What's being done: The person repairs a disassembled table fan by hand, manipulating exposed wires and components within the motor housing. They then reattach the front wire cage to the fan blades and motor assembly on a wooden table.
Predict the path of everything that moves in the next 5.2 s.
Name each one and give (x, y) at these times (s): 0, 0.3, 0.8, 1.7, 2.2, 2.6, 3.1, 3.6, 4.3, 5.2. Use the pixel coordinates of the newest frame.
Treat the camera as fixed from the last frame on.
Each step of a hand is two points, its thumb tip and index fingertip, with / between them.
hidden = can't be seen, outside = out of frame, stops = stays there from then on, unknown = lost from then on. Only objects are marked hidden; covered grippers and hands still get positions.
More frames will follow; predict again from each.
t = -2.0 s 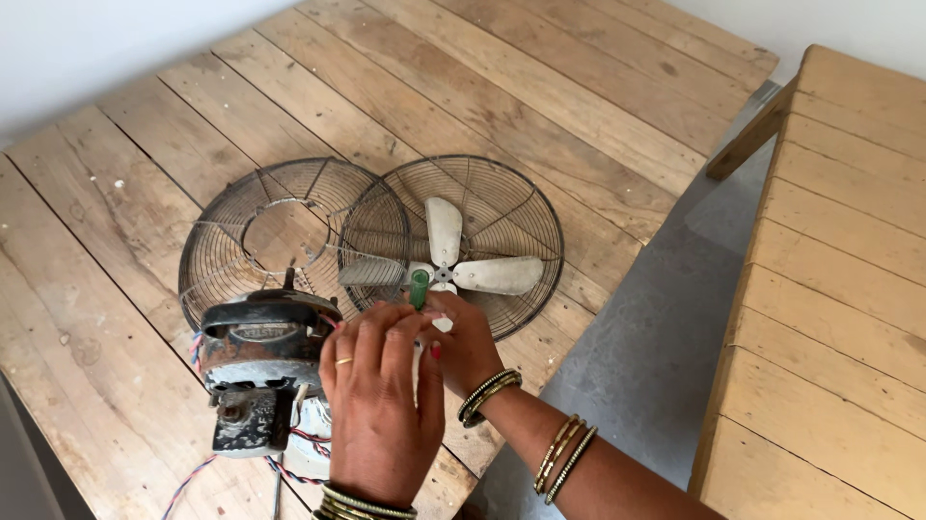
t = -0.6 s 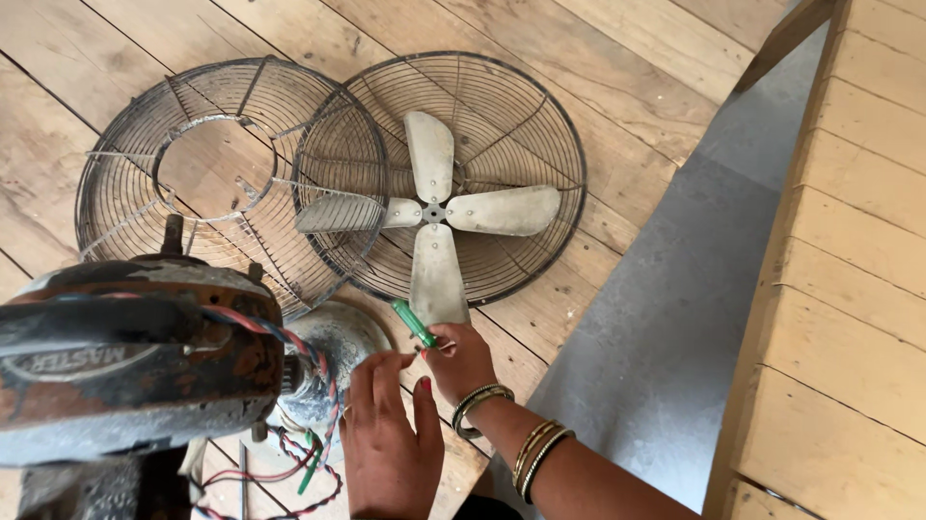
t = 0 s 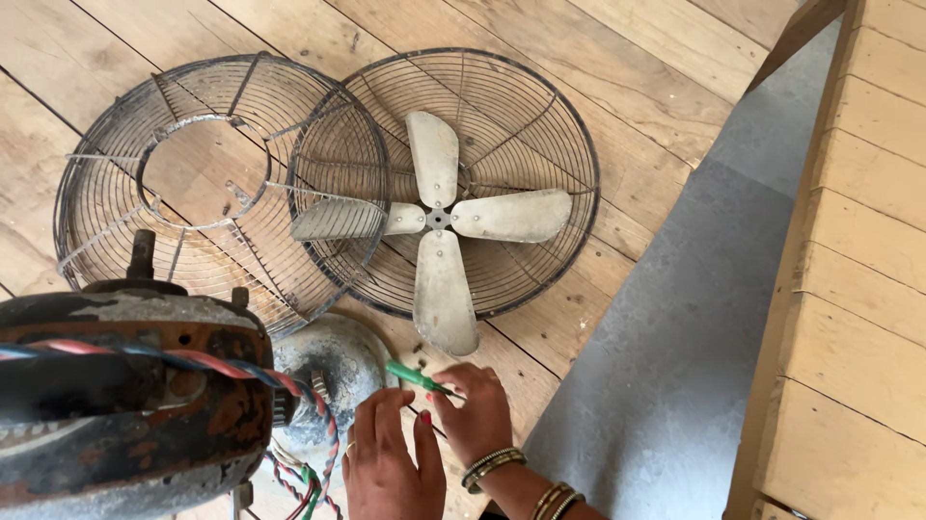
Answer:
green-handled screwdriver: (418, 380) (426, 381) (428, 381) (439, 411) (439, 411) (439, 411) (439, 411) (439, 411) hidden hidden
left hand: (420, 417)/(406, 395) (419, 423)/(407, 401) (414, 417)/(404, 408) (446, 393)/(432, 373) (452, 379)/(421, 301) (406, 364)/(370, 270) outside outside (31, 251)/(18, 240) (238, 225)/(219, 210)
right hand: (431, 392)/(435, 383) (442, 396)/(447, 383) (446, 397)/(448, 381) (432, 367)/(443, 348) (435, 295)/(442, 269) (399, 272)/(410, 242) (350, 227)/(369, 215) (301, 217)/(317, 200) (304, 163)/(319, 152) (325, 178)/(360, 168)

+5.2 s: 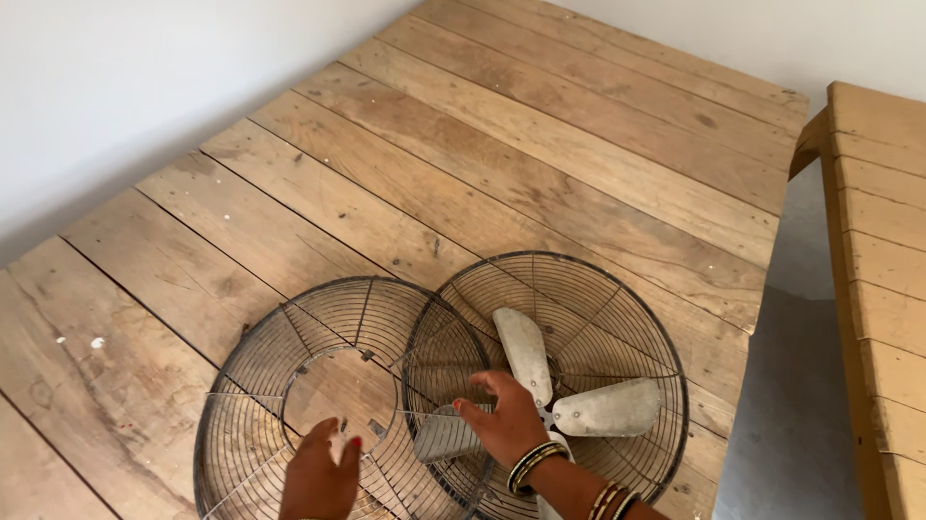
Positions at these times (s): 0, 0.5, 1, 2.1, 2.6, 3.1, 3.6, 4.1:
wire fan cage with central opening: (342, 409) (342, 409) (337, 407) (301, 360) (373, 342) (404, 311) (420, 245) (433, 221)
left hand: (356, 441)/(332, 422) (400, 457)/(357, 419) (397, 470)/(370, 438) (383, 450)/(350, 403) (456, 442)/(411, 384) (471, 416)/(423, 371) (421, 365)/(381, 321) (325, 421)/(321, 409)
right hand: (457, 403)/(474, 381) (452, 422)/(486, 386) (452, 433)/(487, 398) (502, 385)/(542, 356) (605, 335)/(590, 361) (641, 284)/(617, 350) (636, 238)/(604, 289) (624, 226)/(598, 272)

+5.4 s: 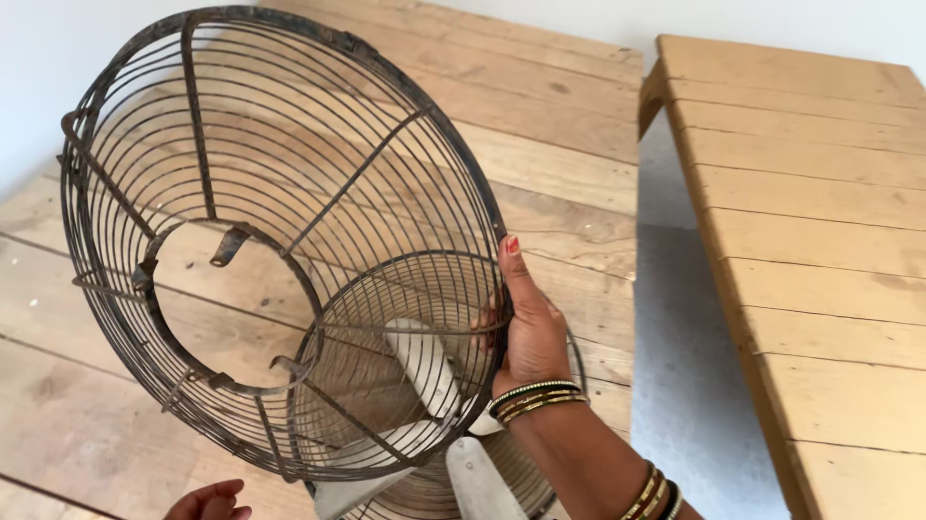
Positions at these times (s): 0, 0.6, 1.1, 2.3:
wire fan cage with central opening: (272, 260) (486, 275) (836, 495) (686, 483)
left hand: (229, 481)/(237, 476) (244, 391)/(257, 391) (413, 366)/(359, 322) (536, 366)/(481, 301)
right hand: (515, 245)/(494, 287) (748, 271)/(712, 332) outside outside

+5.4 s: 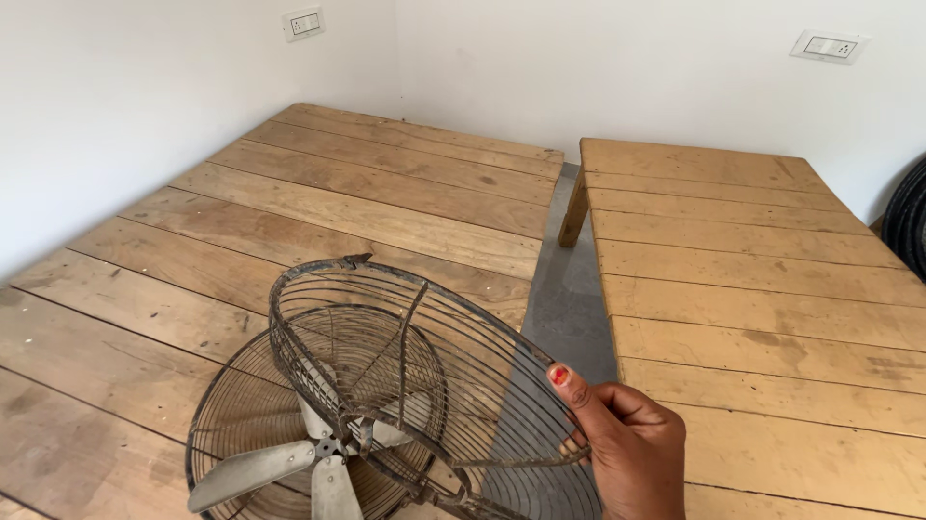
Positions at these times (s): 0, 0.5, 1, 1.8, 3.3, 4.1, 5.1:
wire fan cage with central opening: (420, 397) (406, 398) (385, 398) (381, 421) outside outside outside
right hand: (563, 374)/(569, 415) (549, 374)/(556, 416) (511, 366)/(513, 404) (536, 407)/(542, 455) outside outside outside

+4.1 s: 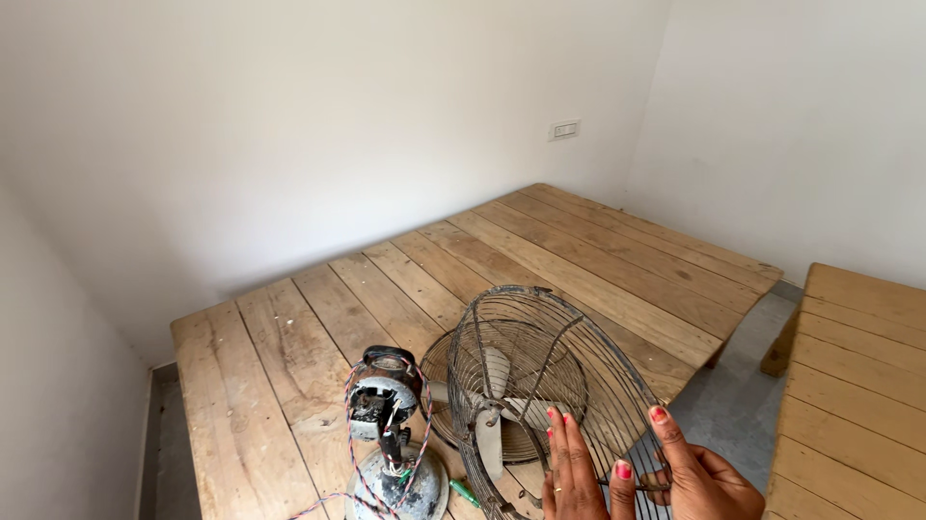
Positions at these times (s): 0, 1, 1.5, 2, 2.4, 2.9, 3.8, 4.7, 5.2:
wire fan cage with central opening: (550, 407) (542, 411) (537, 410) (536, 411) (542, 412) (537, 413) (555, 452) (587, 454) (618, 427)
left hand: (619, 457)/(565, 420) (605, 475)/(563, 441) (600, 477)/(561, 448) (588, 472)/(559, 452) (588, 468)/(566, 451) (585, 462)/(559, 440) (603, 447)/(557, 378) (596, 462)/(606, 380) (604, 436)/(605, 374)
right hand: (655, 413)/(656, 462) (640, 412)/(640, 459) (633, 413)/(634, 465) (633, 415)/(641, 462) (636, 416)/(643, 457) (628, 414)/(633, 460) (627, 415)/(630, 444) (623, 415)/(629, 447) (638, 408)/(635, 409)

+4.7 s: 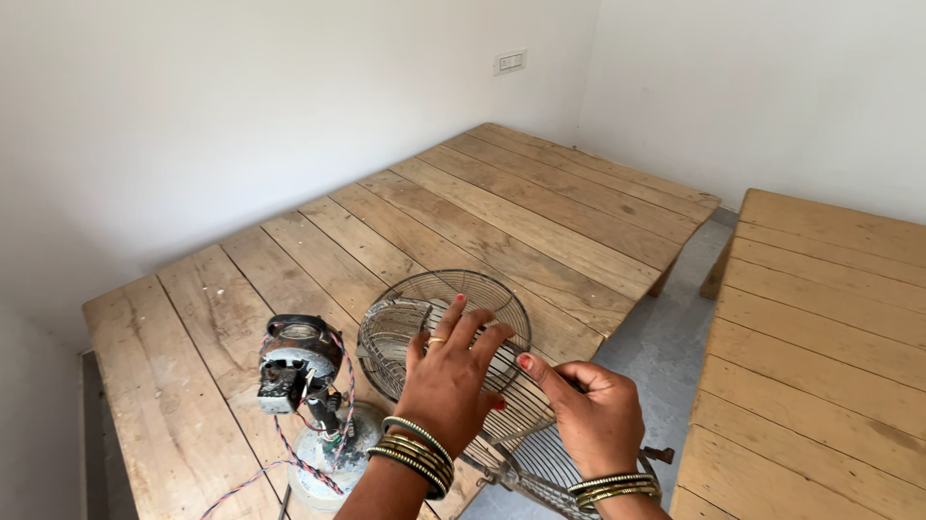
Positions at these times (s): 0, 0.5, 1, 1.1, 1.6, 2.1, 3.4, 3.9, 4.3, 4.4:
wire fan cage with central opening: (492, 404) (521, 374) (524, 356) (521, 353) (524, 362) (498, 370) (485, 381) (472, 392) stops
left hand: (502, 412)/(512, 325) (509, 384)/(508, 318) (504, 365)/(497, 300) (505, 364)/(500, 299) (514, 372)/(511, 300) (515, 383)/(505, 296) (506, 409)/(475, 336) (496, 423)/(466, 356) (487, 421)/(455, 361) (485, 409)/(462, 359)
right hand: (528, 361)/(537, 392) (539, 353)/(540, 353) (535, 359)/(547, 316) (530, 365)/(546, 318) (543, 379)/(566, 372) (551, 378)/(573, 374) (548, 389)/(563, 384) unknown

